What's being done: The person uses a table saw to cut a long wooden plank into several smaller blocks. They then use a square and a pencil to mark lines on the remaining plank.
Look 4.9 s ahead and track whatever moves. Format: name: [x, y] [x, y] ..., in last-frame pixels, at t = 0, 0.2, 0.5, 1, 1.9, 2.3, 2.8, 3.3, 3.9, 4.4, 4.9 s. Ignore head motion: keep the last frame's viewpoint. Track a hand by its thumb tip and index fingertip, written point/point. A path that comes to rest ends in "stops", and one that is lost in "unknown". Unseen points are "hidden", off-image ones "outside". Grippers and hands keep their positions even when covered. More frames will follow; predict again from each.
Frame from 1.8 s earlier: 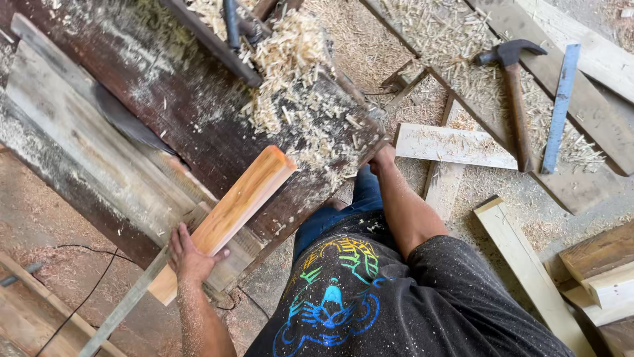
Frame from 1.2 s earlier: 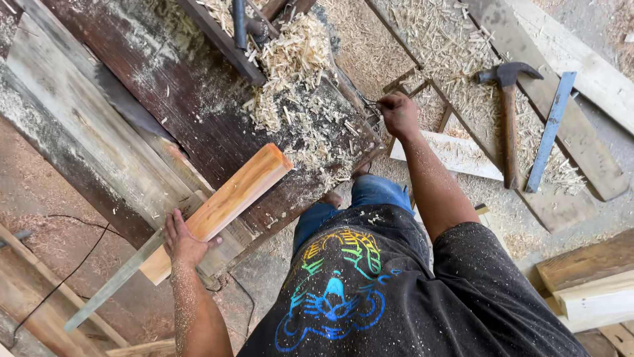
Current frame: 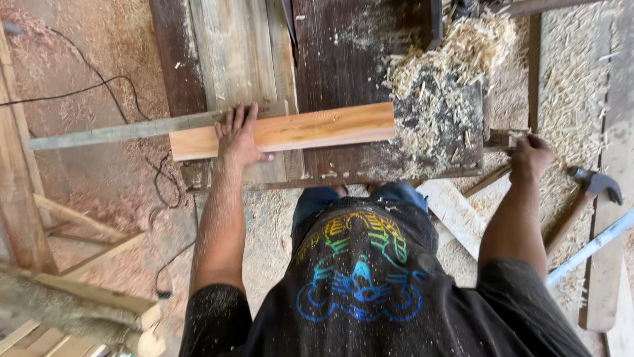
orange wooden plank: [283, 132] [289, 132] [301, 132] [297, 77] [288, 38] [285, 24] [281, 9] [229, 17] [257, 159] [255, 168] [252, 166]
medium orange wooden block: hidden hidden hidden hidden hidden hidden hidden outside [394, 98] [362, 96] [333, 93]
gray wooden saw sled with long fence: [243, 64] [243, 64] [232, 64] [226, 2] outside outside outside outside [249, 87] [252, 80] [252, 80]
left hand: [273, 161]/[253, 102] [281, 162]/[262, 102] [291, 161]/[265, 102] [283, 111]/[270, 47] [277, 72]/[262, 3] [275, 60]/outside [272, 44]/outside [270, 40]/outside [292, 184]/[277, 127] [293, 183]/[266, 130] [300, 145]/[271, 79]
right hand: [520, 132]/[524, 125] [460, 112]/[458, 109] [345, 153]/[349, 97] [355, 92]/[352, 38] [350, 51]/outside [346, 38]/outside [344, 16]/outside [345, 21]/outside [393, 129]/[406, 76] [365, 119]/[374, 72] [340, 116]/[338, 68]

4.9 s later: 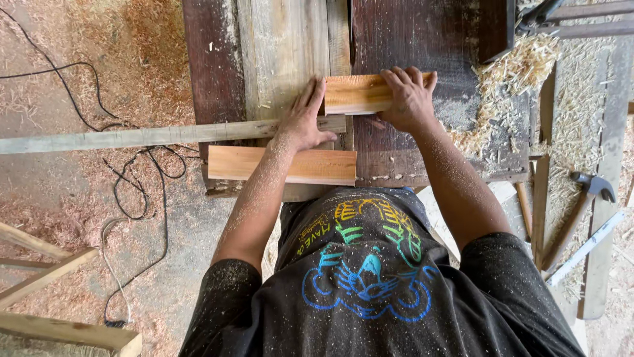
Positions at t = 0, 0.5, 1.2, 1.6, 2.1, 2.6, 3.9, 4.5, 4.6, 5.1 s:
left hand: [339, 143]/[321, 72] [342, 145]/[332, 74] [340, 146]/[323, 68] [337, 140]/[322, 71] [339, 138]/[322, 70] [340, 139]/[322, 72] [342, 135]/[323, 67] [327, 130]/[301, 71] [324, 128]/[299, 74] [318, 125]/[302, 80]
right hand: [378, 117]/[384, 69] [383, 112]/[411, 59] [405, 92]/[421, 83] [407, 93]/[417, 89] [404, 92]/[427, 86] [406, 98]/[429, 95] [399, 99]/[448, 74] [412, 116]/[425, 67] [414, 115]/[428, 64] [410, 114]/[423, 64]

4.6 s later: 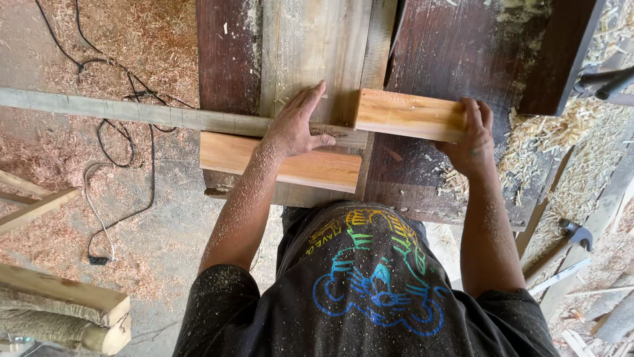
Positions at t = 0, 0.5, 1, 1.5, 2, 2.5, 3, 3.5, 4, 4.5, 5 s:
medium orange wooden block: [414, 116] [408, 115] [406, 115] [404, 119] [405, 118] [407, 95] [408, 89] [409, 75] [411, 68] [412, 58] [413, 51]
gray wooden saw sled with long fence: [312, 69] [312, 69] [312, 69] [311, 79] [310, 77] [312, 54] [311, 46] [313, 30] [317, 23] [316, 12] [316, 3]
left hand: [336, 143]/[320, 79] [331, 137]/[322, 84] [355, 158]/[351, 75] [348, 157]/[358, 85] [351, 154]/[358, 85] [351, 135]/[358, 60] [351, 130]/[359, 53] [353, 118]/[360, 39] [353, 115]/[360, 32] [355, 105]/[362, 21] [356, 98]/[363, 11]
right hand: [431, 145]/[460, 98] [427, 144]/[455, 96] [426, 144]/[455, 94] [424, 147]/[456, 99] [421, 148]/[467, 99] [425, 126]/[476, 73] [428, 120]/[475, 68] [430, 109]/[478, 53] [432, 103]/[479, 46] [435, 94]/[480, 35] [435, 86]/[476, 27]

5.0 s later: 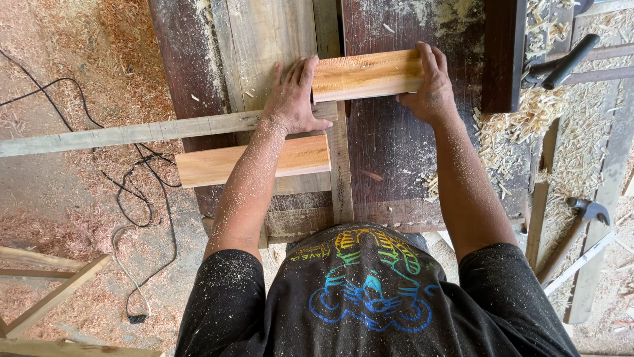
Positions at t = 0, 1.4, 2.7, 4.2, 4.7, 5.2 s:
medium orange wooden block: [368, 75] [385, 31] [411, 161] stops
small square wooden block: hidden [325, 35] [370, 180] [270, 303] [231, 318] [153, 291]
gray wooden saw sled with long fence: [268, 58] [263, 14] [282, 104] stops
left hand: [327, 128]/[311, 54] [325, 90]/[306, 0] [358, 213]/[346, 157] [253, 330]/[244, 289] [228, 339]/[232, 291] [138, 321]/[173, 283]
right hand: [399, 101]/[420, 41] [395, 60]/outside [406, 192]/[386, 169] [292, 322]/[282, 289] [243, 335]/[213, 331] [175, 306]/[151, 274]

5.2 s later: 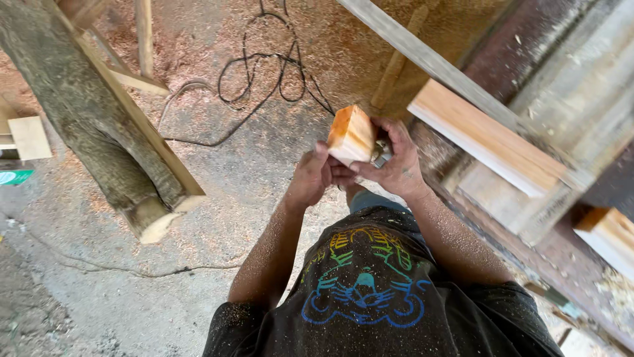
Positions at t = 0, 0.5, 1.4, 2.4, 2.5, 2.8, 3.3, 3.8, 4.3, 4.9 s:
small square wooden block: [352, 135] [273, 2] outside outside outside outside outside outside outside outside
left hand: [318, 143]/[353, 148] [270, 52]/[267, 40] outside outside outside outside outside outside outside outside
right hand: [353, 164]/[373, 120] [312, 23]/[307, 3] outside outside outside outside outside outside outside outside

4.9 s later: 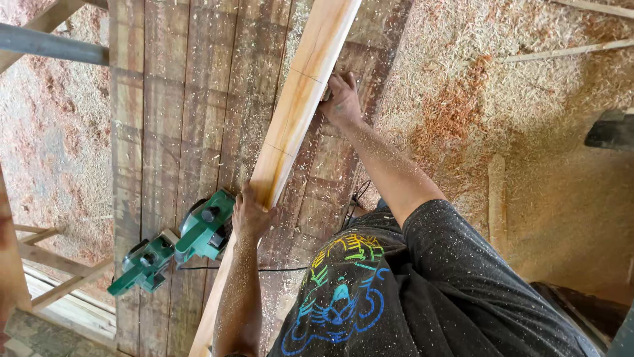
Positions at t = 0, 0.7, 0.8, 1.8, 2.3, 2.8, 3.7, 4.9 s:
long pale wooden beam with pencil marks: [263, 188] [268, 203] [270, 216] outside hidden hidden hidden hidden
left hand: [279, 211]/[243, 178] [276, 199]/[233, 171] [273, 187]/[230, 164] outside outside outside outside outside
right hand: [318, 100]/[314, 77] [409, 164]/[422, 147] [411, 184]/[424, 170] outside outside outside outside outside

